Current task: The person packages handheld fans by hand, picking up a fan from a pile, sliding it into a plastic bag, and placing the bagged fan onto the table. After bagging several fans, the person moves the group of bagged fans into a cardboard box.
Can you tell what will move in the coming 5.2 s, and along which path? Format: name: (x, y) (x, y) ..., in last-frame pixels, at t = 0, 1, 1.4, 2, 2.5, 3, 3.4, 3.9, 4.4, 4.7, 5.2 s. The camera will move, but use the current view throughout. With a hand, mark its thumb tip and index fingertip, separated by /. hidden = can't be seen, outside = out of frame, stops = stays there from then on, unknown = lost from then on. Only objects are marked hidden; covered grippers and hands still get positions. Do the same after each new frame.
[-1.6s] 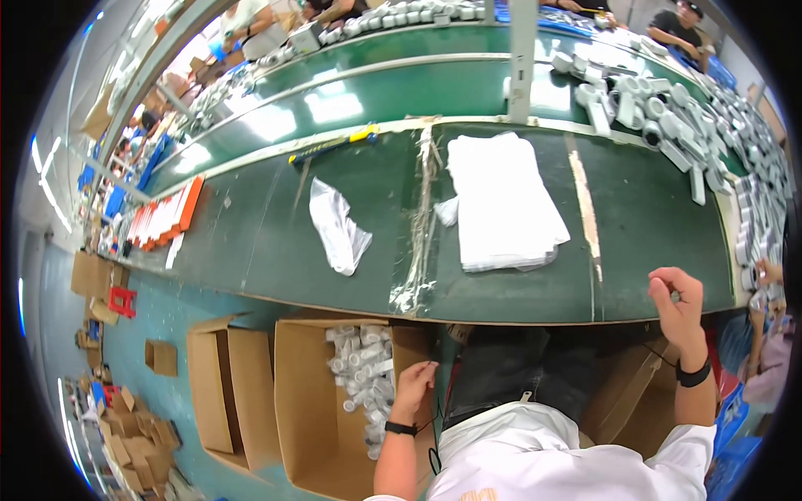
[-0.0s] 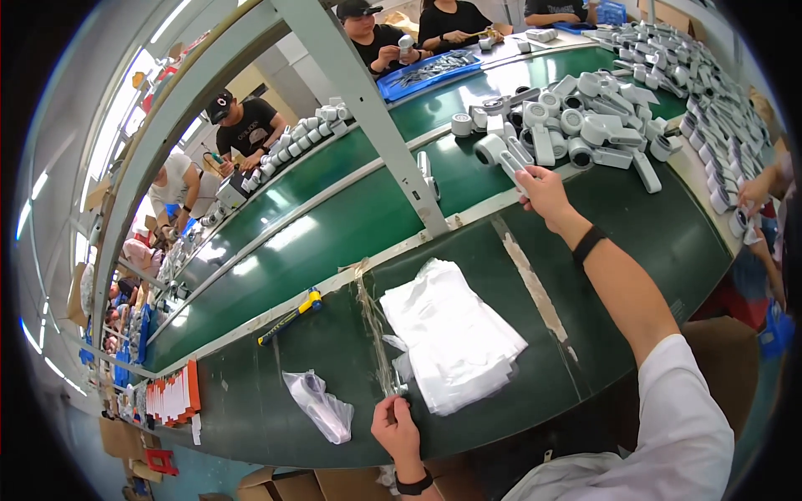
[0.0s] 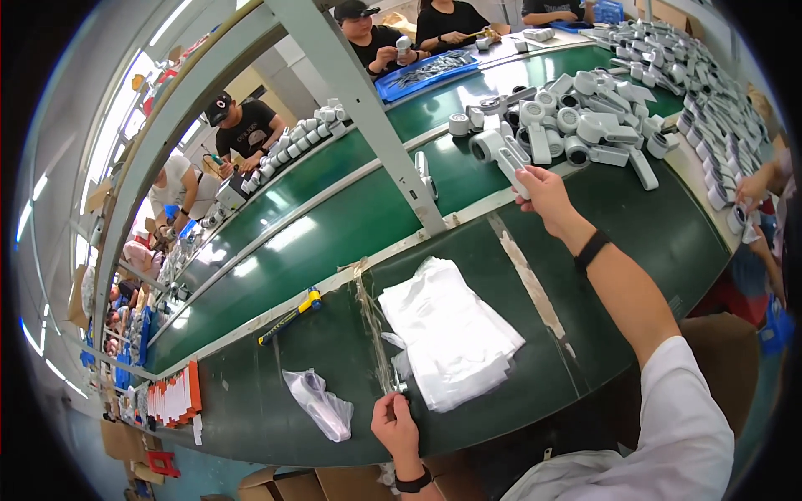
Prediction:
white handheld fan: (500, 157) (547, 350) (526, 353) (552, 351) (559, 440) (526, 421) (528, 398) (518, 385) (492, 400) (443, 404) (283, 442)
clear plastic bag: hidden (467, 377) (494, 396) (509, 402) (497, 408) (497, 410) (508, 386) (519, 385) (495, 399) (458, 409) (282, 441)
left hand: (398, 395)/(398, 392) (465, 374)/(464, 371) (487, 392)/(486, 388) (489, 395)/(490, 392) (474, 395)/(478, 394) (503, 420)/(501, 412) (535, 423)/(528, 416) (512, 443)/(505, 427) (509, 425)/(499, 397) (470, 437)/(467, 411) (313, 462)/(293, 460)
right hand: (523, 170)/(520, 169) (530, 392)/(531, 370) (501, 405)/(507, 378) (536, 391)/(539, 373) (570, 447)/(553, 407) (547, 434)/(522, 401) (538, 421)/(526, 383) (530, 395)/(521, 368) (527, 397)/(523, 387) (528, 406)/(529, 403) (525, 407)/(524, 398)

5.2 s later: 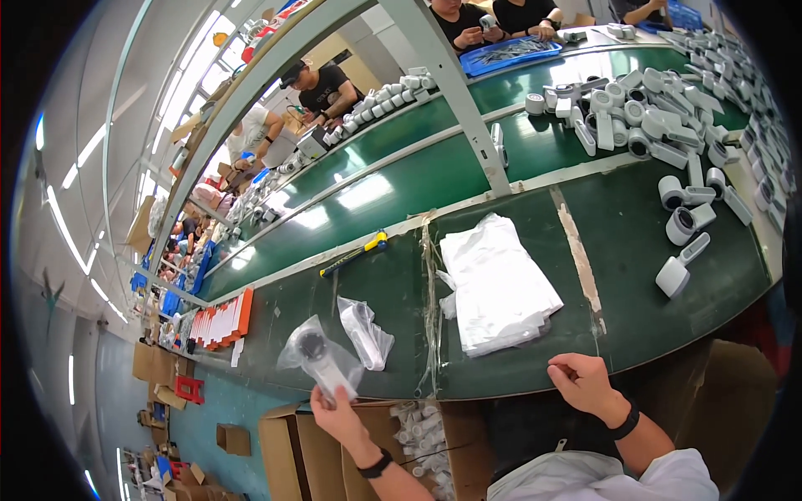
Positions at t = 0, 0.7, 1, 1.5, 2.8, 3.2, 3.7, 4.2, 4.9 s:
white handheld fan: (320, 361) (353, 336) (363, 329) stops
clear plastic bag: (320, 359) (355, 338) (365, 332) stops
white handheld fan: (679, 268) (679, 268) (678, 270) (637, 308) (568, 334) (592, 321) (586, 324) (561, 315) (568, 384)
clear plastic bag: hidden hidden hidden hidden (507, 317) (509, 314) (506, 314) (525, 338) (534, 335)
left hand: (341, 386)/(323, 381) (349, 364)/(337, 362) (496, 337)/(486, 320) (499, 327)/(498, 322) (509, 324)/(503, 319) (496, 315)/(493, 311) (491, 311)/(489, 304) (525, 329)/(525, 324) (521, 324)/(521, 320)
right hand: (550, 372)/(551, 363) (664, 304)/(663, 291) (691, 270)/(684, 255) (631, 335)/(636, 310) (558, 358)/(563, 339) (580, 344)/(585, 326) (574, 349)/(579, 330) (536, 345)/(556, 317) (578, 398)/(579, 347)

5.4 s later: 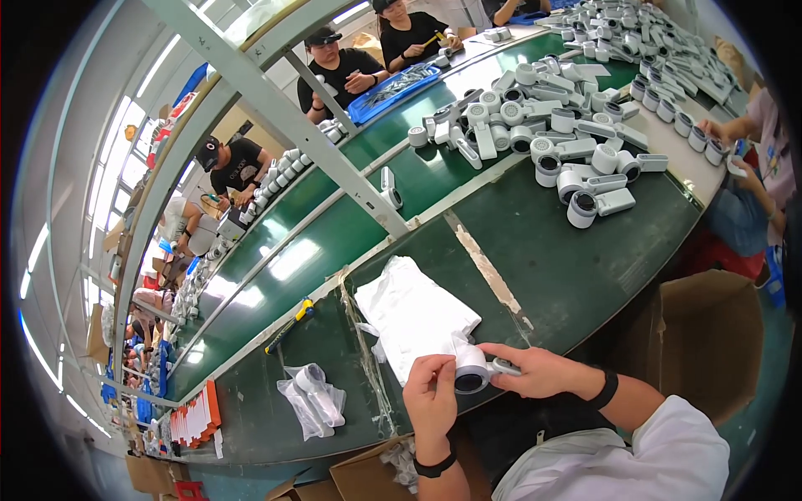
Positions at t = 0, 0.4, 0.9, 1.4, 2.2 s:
white handheld fan: (481, 369) (482, 355) (472, 348) (408, 382) (291, 427)
clear plastic bag: (456, 353) (466, 345) (466, 341) (415, 382) (292, 427)
left hand: (452, 362)/(452, 359) (493, 373)/(492, 369) (471, 377)/(457, 359) (433, 400)/(427, 383) (312, 442)/(292, 444)
right hand: (495, 384)/(480, 350) (489, 363)/(490, 324) (482, 353)/(477, 340) (476, 382)/(473, 377) (490, 378)/(490, 375)

